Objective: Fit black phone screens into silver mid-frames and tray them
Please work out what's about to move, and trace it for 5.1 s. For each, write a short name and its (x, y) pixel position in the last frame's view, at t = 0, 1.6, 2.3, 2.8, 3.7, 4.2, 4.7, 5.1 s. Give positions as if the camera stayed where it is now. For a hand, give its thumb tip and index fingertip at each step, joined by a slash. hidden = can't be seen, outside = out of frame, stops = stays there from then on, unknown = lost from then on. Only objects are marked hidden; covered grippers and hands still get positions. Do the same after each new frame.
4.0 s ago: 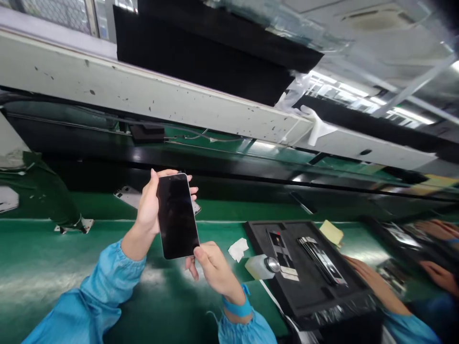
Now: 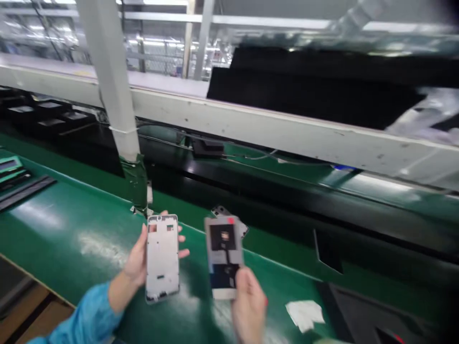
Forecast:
silver phone mid-frame: (162, 258) (162, 232) (187, 239) (256, 295) (257, 254) (263, 260) (263, 266) (254, 262)
black phone screen: hidden (167, 196) (209, 210) (332, 282) (298, 305) (288, 291) (286, 279) (277, 259)
left hand: (145, 221)/(167, 212) (156, 213)/(174, 203) (187, 208)/(198, 210) (265, 237)/(278, 250) (250, 224)/(263, 208) (259, 238)/(265, 217) (268, 254)/(271, 228) (270, 254)/(272, 230)

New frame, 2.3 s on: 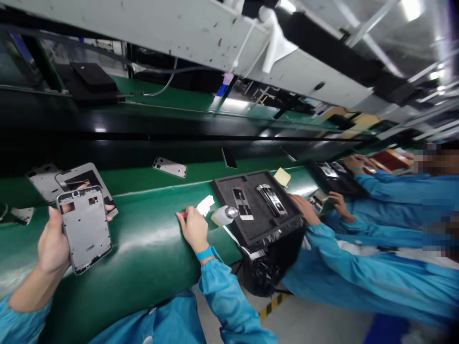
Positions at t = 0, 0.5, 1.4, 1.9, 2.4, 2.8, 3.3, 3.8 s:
silver phone mid-frame: (85, 229) (155, 233) (154, 205) (156, 209) (158, 213) (155, 210) (161, 232) (166, 244)
black phone screen: (87, 183) (191, 192) (193, 226) (181, 222) (177, 213) (160, 201) (162, 233) (169, 246)
left hand: (53, 197)/(91, 187) (149, 185)/(174, 185) (125, 181)/(145, 154) (137, 191)/(145, 164) (153, 200)/(154, 173) (159, 197)/(158, 173) (155, 186)/(177, 200) (178, 208)/(185, 215)
right hand: (180, 213)/(184, 216) (196, 219)/(179, 220) (190, 260)/(189, 224) (179, 258)/(178, 216) (171, 251)/(177, 203) (151, 233)/(159, 195) (189, 201)/(167, 203) (195, 207)/(182, 228)

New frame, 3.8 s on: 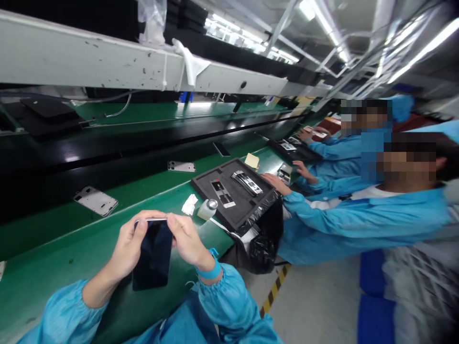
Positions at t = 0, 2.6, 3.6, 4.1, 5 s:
silver phone mid-frame: (152, 253) hidden (194, 156) stops
black phone screen: (153, 253) hidden (194, 156) stops
silver phone mid-frame: (181, 166) (181, 166) (137, 177) (153, 214) (181, 218)
black phone screen: (223, 194) (224, 187) (227, 184) (217, 188) (198, 197)
right hand: (166, 211)/(165, 234) (221, 195)/(231, 193) (221, 193)/(233, 185) (215, 184)/(215, 193) (208, 185)/(199, 189)

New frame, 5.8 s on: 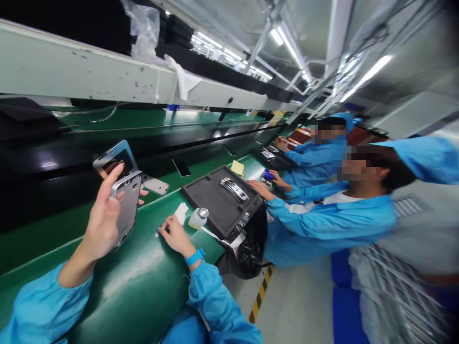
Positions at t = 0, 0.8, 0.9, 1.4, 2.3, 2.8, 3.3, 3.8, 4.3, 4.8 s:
silver phone mid-frame: (127, 208) (144, 248) (139, 247) (100, 279) (123, 223) (131, 222) (142, 225) (134, 226) (150, 261) (148, 247)
black phone screen: (115, 162) (173, 207) (178, 221) (207, 217) (165, 231) (165, 230) (148, 215) (136, 225) (151, 260) (148, 246)
left hand: (114, 198)/(121, 167) (124, 200)/(157, 190) (112, 197)/(155, 187) (77, 214)/(142, 208) (114, 209)/(125, 179) (128, 210)/(128, 182) (145, 216)/(139, 189) (113, 199)/(143, 188) (149, 225)/(172, 223) (135, 191)/(154, 200)
right hand: (159, 229)/(160, 232) (185, 232)/(164, 231) (193, 233)/(168, 229) (218, 236)/(189, 226) (167, 261)/(164, 231) (165, 262)/(160, 227) (145, 254)/(151, 214) (145, 246)/(150, 210) (161, 222)/(156, 245) (172, 231)/(161, 245)

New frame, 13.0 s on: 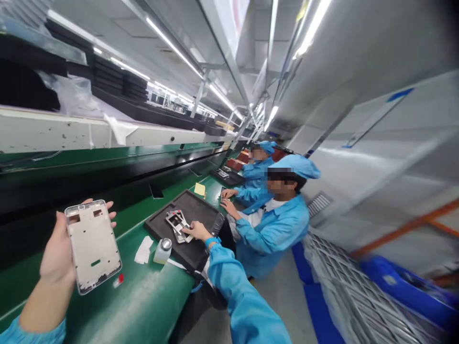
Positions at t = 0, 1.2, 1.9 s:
silver phone mid-frame: (93, 245) (112, 267) (58, 293)
stack of phone screens: (179, 226) (165, 237) (165, 237)
black phone screen: (179, 225) (129, 239) (83, 221)
left hand: (62, 210)/(94, 200) (113, 280)/(128, 240) (23, 242)/(86, 218)
right hand: (183, 228)/(188, 231) (141, 225)/(139, 229) (118, 269)/(124, 276)

